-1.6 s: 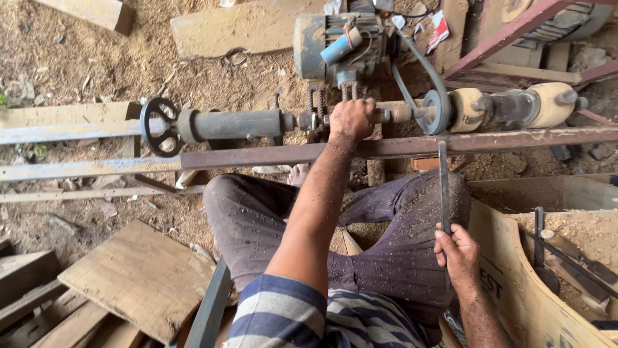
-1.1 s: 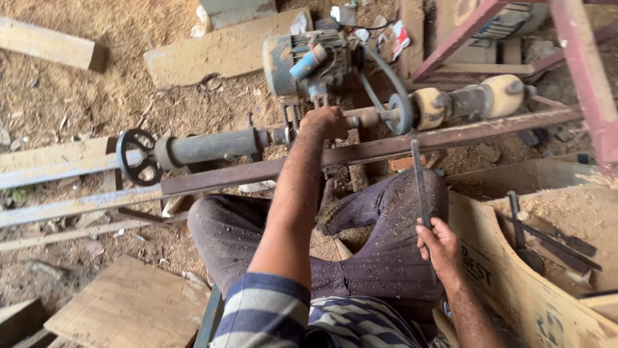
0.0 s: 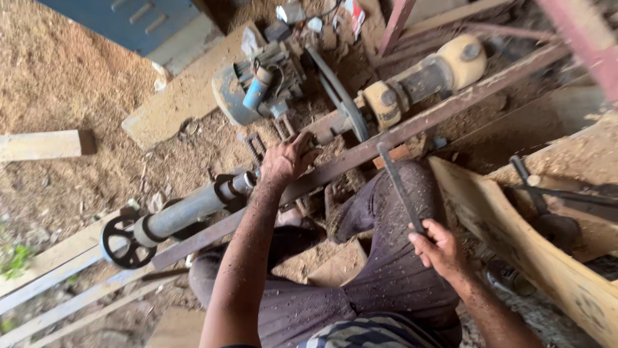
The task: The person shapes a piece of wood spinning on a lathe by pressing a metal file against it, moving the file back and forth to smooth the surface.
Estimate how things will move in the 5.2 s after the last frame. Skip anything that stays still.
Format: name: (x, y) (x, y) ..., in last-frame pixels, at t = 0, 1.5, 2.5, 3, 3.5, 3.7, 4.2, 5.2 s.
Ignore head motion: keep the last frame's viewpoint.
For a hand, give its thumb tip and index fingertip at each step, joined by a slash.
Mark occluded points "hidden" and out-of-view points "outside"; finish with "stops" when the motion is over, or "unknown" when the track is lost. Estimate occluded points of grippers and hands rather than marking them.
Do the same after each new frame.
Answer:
flat metal file: (410, 208) (406, 210) (403, 207) (405, 202) (405, 205) (404, 207) (407, 212) (392, 210)
turned wooden workpiece: (307, 137) (286, 157) (280, 149) (287, 145) (292, 143) (286, 150) (281, 156) (285, 151)
left hand: (320, 152)/(309, 138) (281, 181)/(255, 162) (269, 170)/(252, 151) (272, 167)/(264, 151) (268, 162)/(257, 149) (271, 172)/(266, 149) (268, 173)/(261, 158) (265, 175)/(259, 157)
right hand: (413, 237)/(410, 227) (407, 235)/(405, 227) (404, 231)/(401, 228) (405, 229)/(403, 224) (404, 228)/(404, 223) (402, 229)/(402, 225) (403, 232)/(404, 226) (392, 240)/(390, 232)

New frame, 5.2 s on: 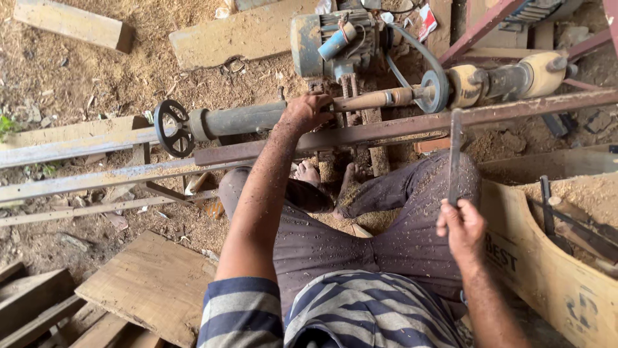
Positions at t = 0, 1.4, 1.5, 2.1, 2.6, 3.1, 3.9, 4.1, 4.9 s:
flat metal file: (453, 179) (362, 160) (357, 163) (358, 167) (370, 164) (357, 170) (428, 206) (433, 207) (540, 238)
left hand: (330, 118)/(327, 101) (335, 110)/(327, 102) (332, 105)/(327, 98) (332, 108)/(329, 99) (325, 120)/(329, 95) (338, 113)/(331, 96) (325, 113)/(325, 94) (345, 98)/(338, 71) (378, 111)/(366, 111)
right hand: (445, 205)/(442, 201) (357, 165)/(364, 142) (354, 168)/(360, 145) (354, 170)/(358, 147) (365, 154)/(366, 138) (351, 156)/(351, 140) (427, 214)/(428, 190) (425, 214)/(425, 195) (553, 216)/(504, 209)

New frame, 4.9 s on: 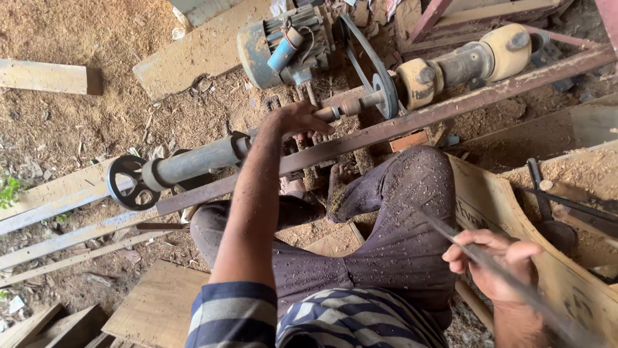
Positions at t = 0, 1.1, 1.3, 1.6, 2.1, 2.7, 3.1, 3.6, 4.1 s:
flat metal file: (502, 274) (361, 197) (357, 196) (352, 196) (341, 192) (353, 189) (336, 191) (363, 188) (329, 155)
left hand: (331, 132)/(323, 130) (338, 151)/(315, 107) (339, 148)/(315, 108) (338, 149)/(315, 110) (336, 148)/(316, 108) (337, 146)/(313, 110) (333, 144)/(313, 111) (320, 136)/(309, 125) (321, 135)/(300, 117)
right hand: (515, 247)/(463, 239) (359, 198)/(357, 176) (355, 196)/(354, 175) (350, 197)/(351, 175) (337, 198)/(344, 178) (351, 193)/(355, 174) (333, 194)/(341, 175) (364, 210)/(361, 188) (340, 177)/(337, 155)

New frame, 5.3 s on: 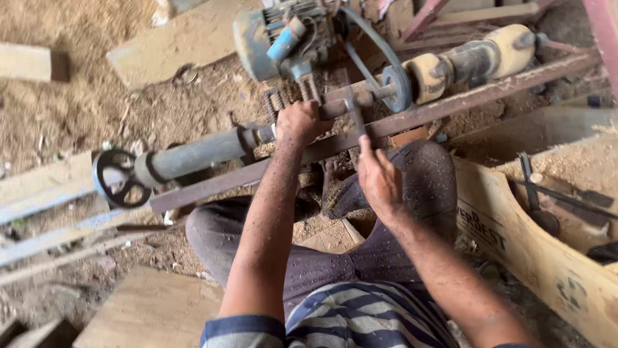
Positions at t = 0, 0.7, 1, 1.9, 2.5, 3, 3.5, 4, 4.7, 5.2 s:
flat metal file: (363, 137) (343, 135) (356, 128) (356, 118) (341, 137) (336, 136) (351, 125) (353, 124) (354, 128) (360, 122)
left hand: (332, 126)/(312, 119) (307, 115)/(302, 110) (313, 120)/(305, 104) (315, 132)/(306, 122) (321, 119)/(306, 115) (313, 121)/(299, 114) (316, 126)/(303, 114) (316, 119)/(303, 120) (316, 119)/(305, 95) (320, 128)/(308, 118)
right hand: (362, 156)/(364, 137) (355, 157)/(355, 137) (355, 150)/(351, 136) (361, 151)/(364, 132) (351, 157)/(352, 138) (351, 157)/(352, 150) (353, 149)/(357, 130) (346, 152)/(347, 148) (356, 150)/(358, 133) (361, 150)/(364, 131)

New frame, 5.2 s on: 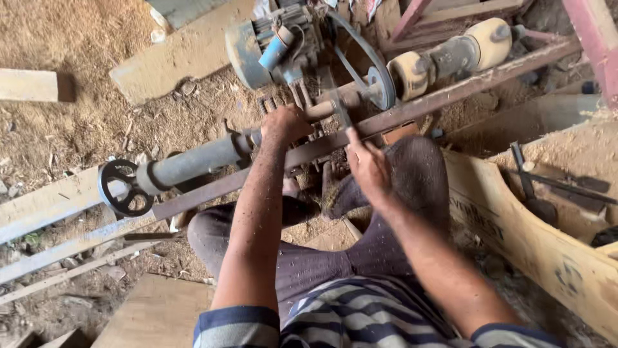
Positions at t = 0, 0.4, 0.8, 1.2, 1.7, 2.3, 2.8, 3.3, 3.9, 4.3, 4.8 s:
flat metal file: (347, 124) (338, 134) (336, 126) (340, 122) (339, 127) (330, 133) (341, 134) (349, 131) (333, 137) (343, 131) (351, 130)
left hand: (310, 131)/(299, 122) (307, 137)/(301, 133) (312, 125)/(296, 117) (317, 128)/(299, 120) (307, 135)/(299, 131) (320, 127)/(304, 120) (311, 133)/(295, 115) (314, 127)/(296, 120) (323, 127)/(301, 118) (314, 130)/(304, 120) (314, 137)/(304, 130)
right hand: (348, 151)/(350, 133) (340, 156)/(339, 137) (342, 155)/(342, 135) (339, 149)/(340, 147) (345, 150)/(346, 133) (341, 154)/(338, 132) (344, 157)/(342, 138) (347, 151)/(347, 139) (343, 153)/(341, 135) (346, 156)/(346, 138) (358, 153)/(358, 137)

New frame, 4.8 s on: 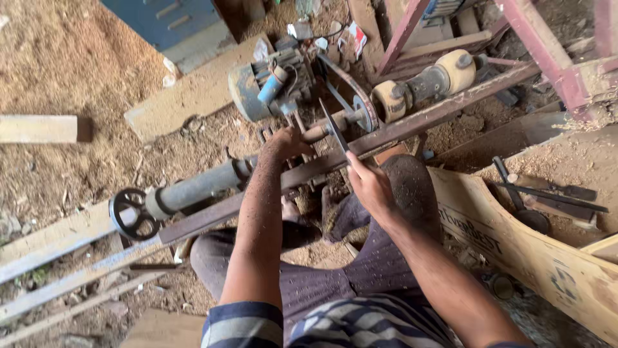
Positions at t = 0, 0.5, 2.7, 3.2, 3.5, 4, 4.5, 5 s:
flat metal file: (345, 147) (424, 210) hidden hidden hidden hidden (514, 130) (500, 168)
turned wooden workpiece: (303, 139) (308, 133) (305, 143) (308, 144) (309, 140) (297, 138) (245, 234) hidden
left hand: (311, 155)/(302, 149) (333, 139)/(326, 120) (279, 159)/(279, 143) (281, 153)/(278, 143) (284, 153)/(280, 140) (272, 144)/(262, 126) (168, 129)/(39, 131) (343, 209)/(359, 129)
right hand: (351, 168)/(351, 153) (423, 226)/(426, 206) unknown

